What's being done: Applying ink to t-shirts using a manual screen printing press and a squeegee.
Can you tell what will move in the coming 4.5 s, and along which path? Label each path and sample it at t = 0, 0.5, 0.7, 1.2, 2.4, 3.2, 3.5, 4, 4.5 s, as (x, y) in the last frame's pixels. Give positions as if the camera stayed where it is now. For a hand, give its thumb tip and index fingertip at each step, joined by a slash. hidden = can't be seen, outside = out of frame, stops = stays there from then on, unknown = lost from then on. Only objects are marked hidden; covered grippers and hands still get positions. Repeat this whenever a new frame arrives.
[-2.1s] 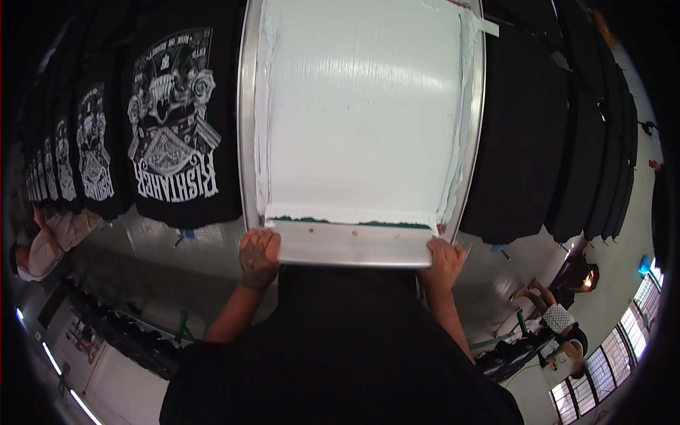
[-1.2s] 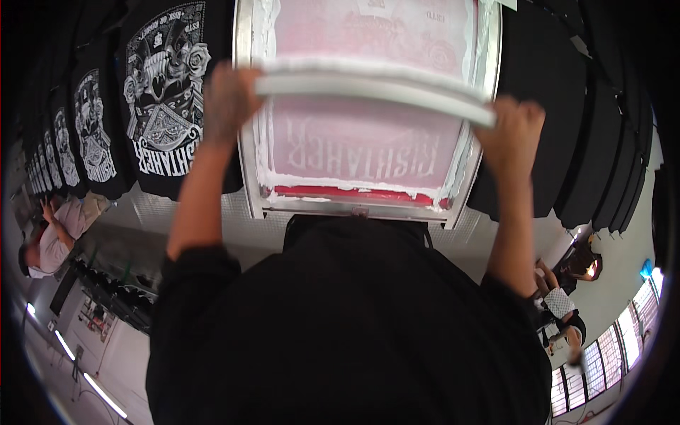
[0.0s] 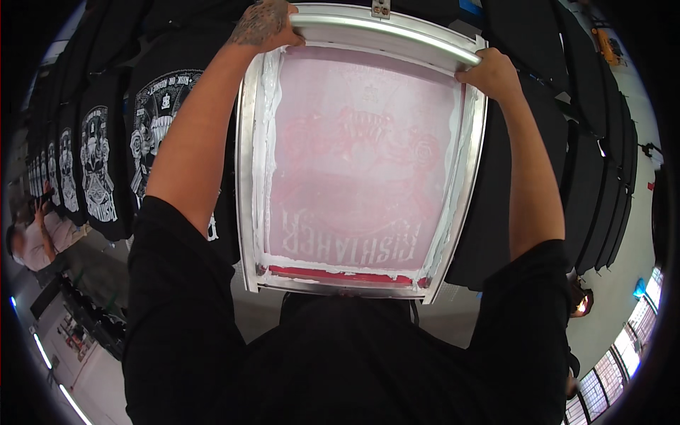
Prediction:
aluminum-handled squeegee: (385, 39) (385, 25) (367, 24) (364, 55) (457, 197) (550, 236) (552, 223) (553, 168) (536, 162)
metal-framed printing screen: (361, 151) (361, 151) (361, 151) (364, 150) (355, 149) (469, 179) (476, 172) (471, 170) (471, 174)
left hand: (302, 36)/(288, 19) (324, 24)/outside (332, 206)/(327, 202) (346, 309)/(338, 311) (228, 237)/(234, 245) (387, 260)/(376, 274) (417, 264)/(407, 263) (471, 310)/(465, 305) (475, 309)/(468, 310)
right hand: (461, 73)/(476, 62) (463, 61)/(475, 47) (433, 45)/(443, 27) (412, 77)/(410, 59) (467, 205)/(458, 207) (555, 249)/(545, 242) (557, 234)/(549, 229) (561, 189)/(560, 179) (552, 177)/(552, 163)

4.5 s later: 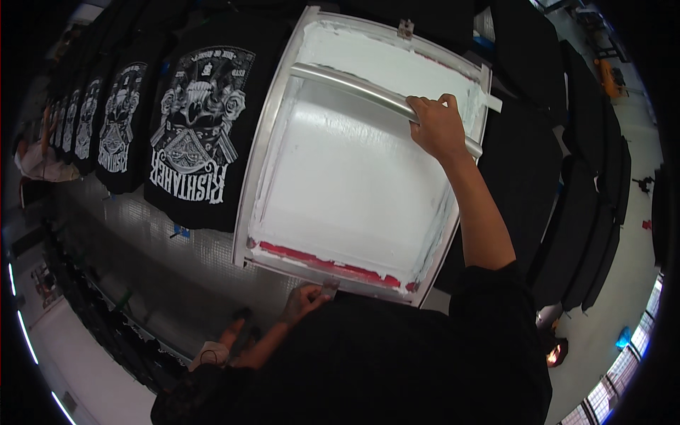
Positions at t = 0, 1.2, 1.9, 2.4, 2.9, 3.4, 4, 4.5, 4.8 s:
aluminum-handled squeegee: (382, 102) (335, 271) (408, 62) (340, 262) (347, 234) (406, 56) (399, 42) (387, 49) (364, 170)
left hand: (329, 297)/(322, 297) (267, 256)/(266, 250) (346, 50)/(339, 31) (268, 234)/(264, 228) (275, 216)/(276, 206) (342, 44)/(334, 27) (339, 83)/(332, 72) (331, 296)/(320, 298) (335, 291)/(325, 293)
right hand: (419, 124)/(411, 103) (403, 294)/(408, 287) (470, 104)/(482, 98) (416, 282)/(421, 270) (418, 256)/(423, 250) (465, 98)/(479, 88) (461, 76)/(473, 63) (425, 74)/(424, 58) (398, 189)/(393, 175)

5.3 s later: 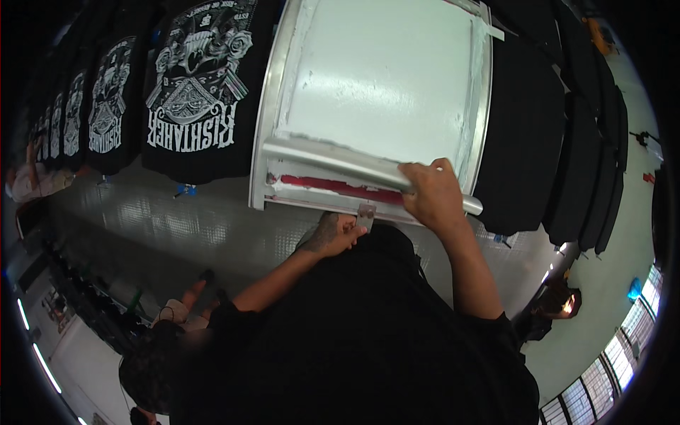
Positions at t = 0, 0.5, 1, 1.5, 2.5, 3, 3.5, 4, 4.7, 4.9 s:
aluminum-handled squeegee: (370, 170) outside (402, 77) (370, 189) (394, 64) (399, 29) (365, 206) (393, 51) outside outside
left hand: (364, 230)/(359, 233) (356, 231)/(350, 229) (320, 75)/(310, 43) (287, 181)/(280, 163) (322, 48)/(317, 39) (318, 28)/(305, 16) (287, 199)/(284, 192) (320, 43)/(315, 31) outside (357, 48)/(351, 42)
right hand: (413, 191)/(405, 169) (427, 16)/(423, 8) (435, 91)/(423, 78) (454, 212)/(455, 196) (465, 99)/(470, 91) (472, 72)/(485, 66) (437, 224)/(437, 216) (465, 88)/(470, 77) (471, 17)/(476, 9) (460, 8)/outside

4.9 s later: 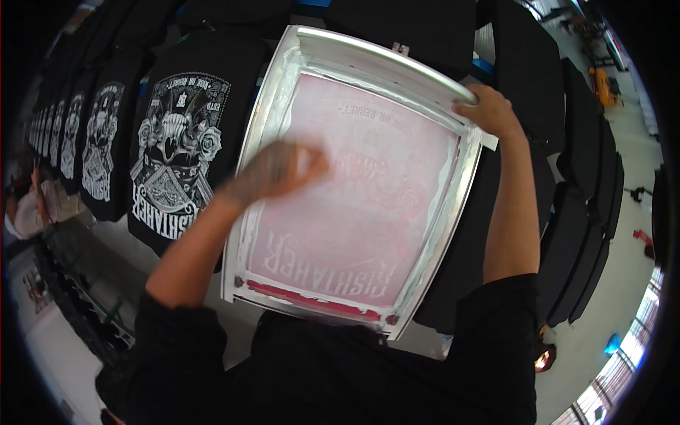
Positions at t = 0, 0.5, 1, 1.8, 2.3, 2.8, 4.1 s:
aluminum-handled squeegee: (388, 67) (372, 76) (318, 295) (437, 239) (503, 283) (528, 275) (488, 299)
metal-framed printing screen: (351, 183) (349, 181) (355, 168) (339, 179) (417, 202) (450, 216) (453, 222)
left hand: (318, 180)/(314, 168) (314, 333)/(310, 328) (319, 322)/(308, 323) (222, 253)/(224, 260) (304, 284)/(299, 286) (379, 296)/(369, 295) (444, 343)/(437, 345)
right hand: (455, 108)/(462, 92) (417, 109)/(418, 91) (353, 315)/(344, 302) (443, 253)/(436, 250) (503, 297)/(494, 289) (529, 287)/(522, 282) (508, 309)/(507, 296)

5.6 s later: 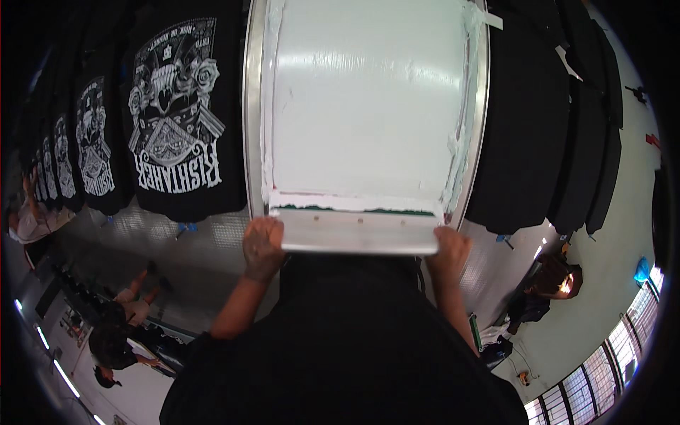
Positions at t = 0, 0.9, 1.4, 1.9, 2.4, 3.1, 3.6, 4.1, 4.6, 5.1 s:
aluminum-handled squeegee: (360, 232) (373, 75) (360, 234) (382, 23) (368, 151) (370, 131) outside outside outside (361, 192)
metal-framed printing screen: (367, 106) (367, 106) (367, 106) (367, 106) (367, 106) (367, 106) (367, 106) (367, 106) (361, 100) (366, 87)
left hand: (279, 232)/(279, 227) (279, 85)/(266, 79) (280, 231)/(280, 221) (297, 21)/(288, 10) (273, 146)/(262, 139) (278, 126)/(278, 123) outside (328, 13)/outside (361, 253)/(348, 258) (364, 244)/(351, 249)
right hand: (433, 239)/(437, 232) (466, 106)/(477, 97) (434, 236)/(437, 229) (457, 54)/(469, 47) (459, 167)/(466, 153) (451, 147)/(455, 140) (461, 14)/(471, 6) (452, 3)/outside outside (397, 204)/(388, 190)

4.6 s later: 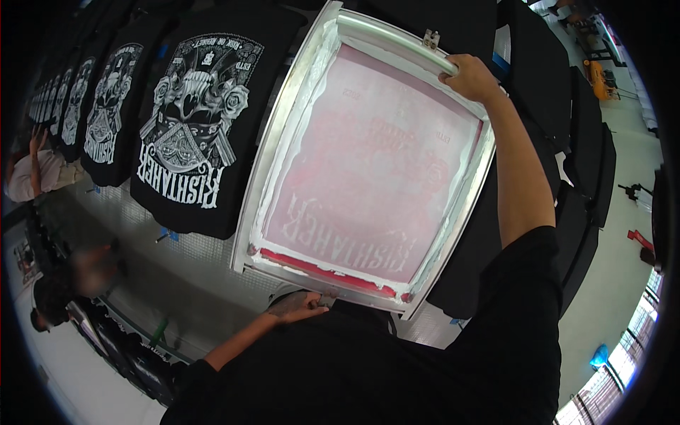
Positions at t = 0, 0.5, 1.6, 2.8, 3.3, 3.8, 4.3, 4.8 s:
aluminum-handled squeegee: (404, 53) (345, 256) (399, 110) (330, 288) (405, 101) (363, 212) (332, 287) (415, 88)
metal-framed printing screen: (367, 161) (377, 149) (365, 168) stops
left hand: (328, 309)/(315, 309) (332, 301)/(319, 301) (339, 174)/(325, 144) (261, 270)/(262, 263) (341, 82)/(333, 65) (286, 181)/(278, 167) (261, 266)/(263, 256) (349, 69)/(340, 53)
right hand: (443, 80)/(445, 66) (374, 276)/(370, 262) (426, 130)/(419, 116) (395, 309)/(399, 303) (467, 150)/(479, 143) (438, 248)/(450, 235) (399, 301)/(402, 298) (471, 135)/(482, 128)

